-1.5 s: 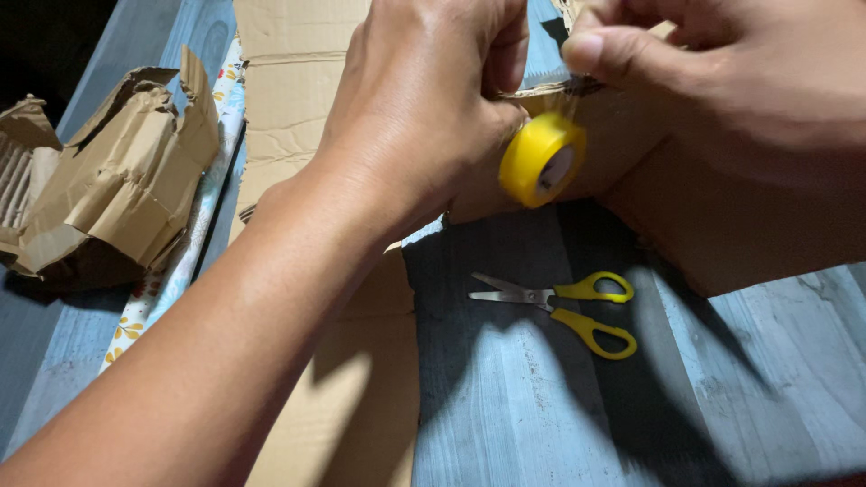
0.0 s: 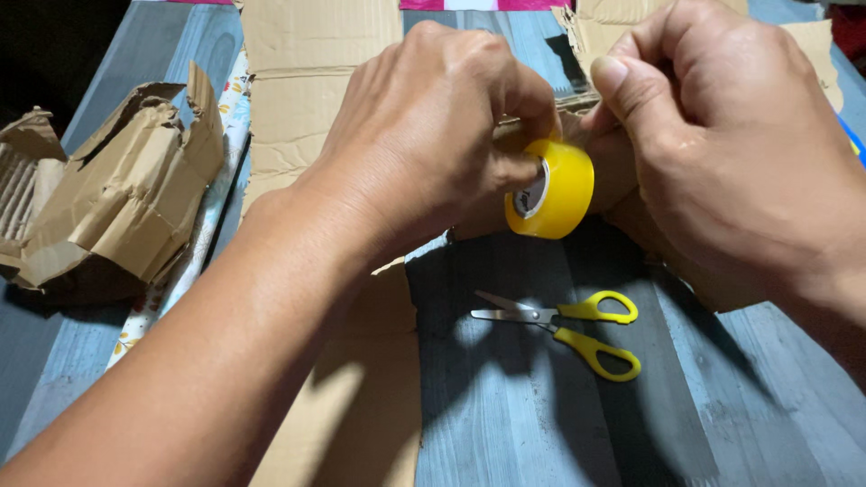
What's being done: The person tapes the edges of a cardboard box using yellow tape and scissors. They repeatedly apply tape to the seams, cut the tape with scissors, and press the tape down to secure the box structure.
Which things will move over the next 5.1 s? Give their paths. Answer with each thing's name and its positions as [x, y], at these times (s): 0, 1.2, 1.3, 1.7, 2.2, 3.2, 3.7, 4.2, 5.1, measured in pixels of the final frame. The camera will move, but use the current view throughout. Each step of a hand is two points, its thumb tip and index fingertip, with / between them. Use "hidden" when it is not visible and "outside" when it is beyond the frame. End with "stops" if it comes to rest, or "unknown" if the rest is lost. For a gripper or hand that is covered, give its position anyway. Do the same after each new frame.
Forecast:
yellow tape roll: [549, 189] [561, 191] [563, 194] [562, 180] [564, 171] [551, 173] [554, 170] [565, 160] [541, 190]
folded brown cardboard box section: [612, 176] [621, 170] [622, 174] [625, 178] [625, 169] [620, 176] [608, 160] [606, 135] [608, 145]
left hand: [526, 169]/[546, 121] [534, 177]/[518, 138] [533, 175]/[516, 140] [525, 163]/[510, 134] [534, 151]/[504, 126] [522, 122]/[507, 104] [507, 118]/[497, 84] [511, 122]/[517, 72] [553, 96]/[519, 82]
right hand: [607, 56]/[613, 84] [544, 61]/[585, 92] [542, 63]/[587, 94] [548, 89]/[569, 89] [544, 86]/[546, 86] [546, 103]/[536, 104] [583, 95]/[598, 77] [553, 183]/[563, 176] [527, 210]/[533, 217]

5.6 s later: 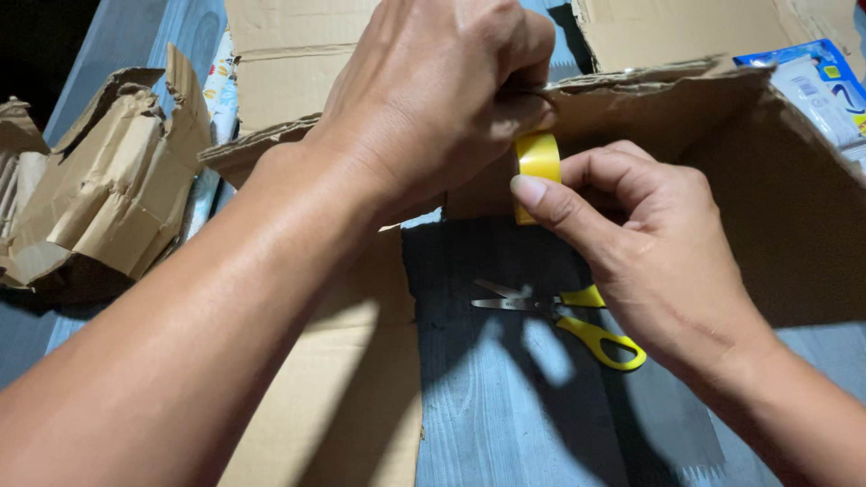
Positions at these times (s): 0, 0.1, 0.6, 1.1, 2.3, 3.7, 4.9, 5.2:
yellow-handled scissors: [556, 310] [556, 310] [556, 310] [556, 310] [556, 310] [593, 319] [615, 311] [589, 324]
folded brown cardboard box section: [609, 127] [608, 124] [606, 158] [609, 154] [610, 152] [623, 157] [618, 154] [615, 155]
left hand: [543, 114]/[515, 86] [540, 115]/[507, 87] [540, 114]/[515, 98] [538, 116]/[504, 113] [540, 112]/[510, 105] [540, 119]/[530, 92] [514, 112]/[523, 59] [513, 112]/[527, 57]
right hand: [528, 192]/[532, 198] [530, 191]/[533, 198] [629, 109]/[643, 39] [631, 116]/[627, 93] [516, 329]/[542, 263] [609, 350]/[603, 326] [624, 330]/[632, 308] [626, 351]/[621, 314]

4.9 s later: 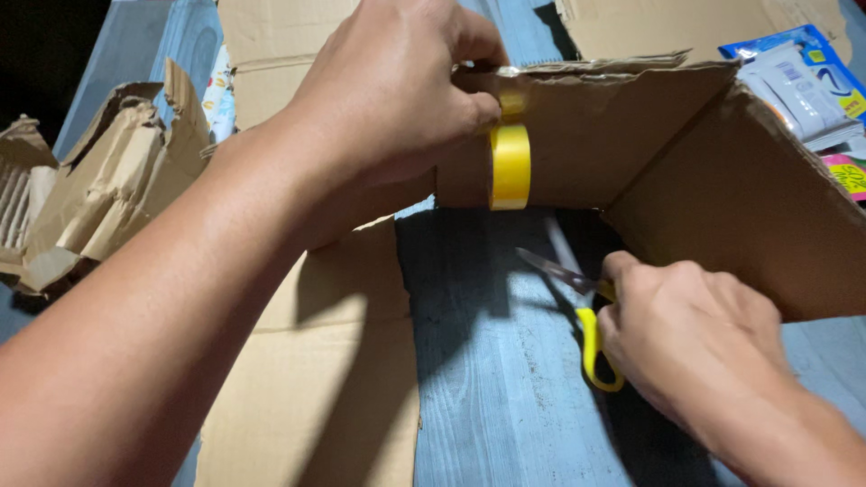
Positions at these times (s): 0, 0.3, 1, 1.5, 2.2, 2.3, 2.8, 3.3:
yellow-handled scissors: [590, 292] [568, 307] [558, 290] [566, 295] [665, 223] [695, 199] [651, 165] [651, 165]
left hand: [489, 106]/[496, 55] [489, 107]/[499, 52] [485, 102]/[498, 54] [482, 102]/[499, 55] [493, 106]/[493, 71] [485, 111]/[492, 72] [471, 122]/[491, 73] [474, 122]/[492, 77]
right hand: [612, 317]/[621, 295] [617, 339]/[611, 302] [569, 326]/[584, 284] [595, 342]/[586, 301] [704, 285]/[697, 236] [715, 271]/[708, 221] [731, 240]/[723, 186] [759, 206]/[724, 159]

